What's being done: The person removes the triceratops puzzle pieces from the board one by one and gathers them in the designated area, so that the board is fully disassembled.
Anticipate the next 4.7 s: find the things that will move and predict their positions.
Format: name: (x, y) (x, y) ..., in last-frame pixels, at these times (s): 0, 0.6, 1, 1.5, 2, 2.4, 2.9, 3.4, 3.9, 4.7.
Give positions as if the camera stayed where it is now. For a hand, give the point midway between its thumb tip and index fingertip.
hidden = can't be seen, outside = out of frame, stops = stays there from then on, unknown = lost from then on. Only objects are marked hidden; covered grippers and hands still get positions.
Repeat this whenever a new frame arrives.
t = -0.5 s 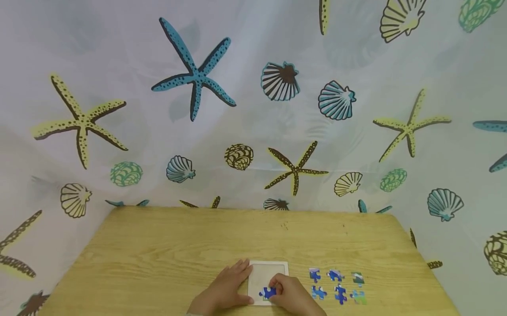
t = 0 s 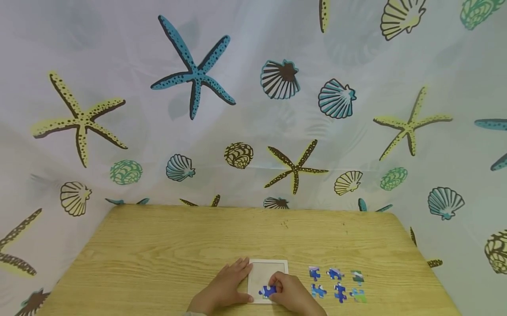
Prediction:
dark blue puzzle piece: (268, 291) (268, 291) (268, 291) (310, 289) outside stops
right hand: (255, 279) (256, 278) (257, 275) (293, 272) (324, 295) (325, 298) (302, 281) (264, 275) (262, 277) (267, 269)

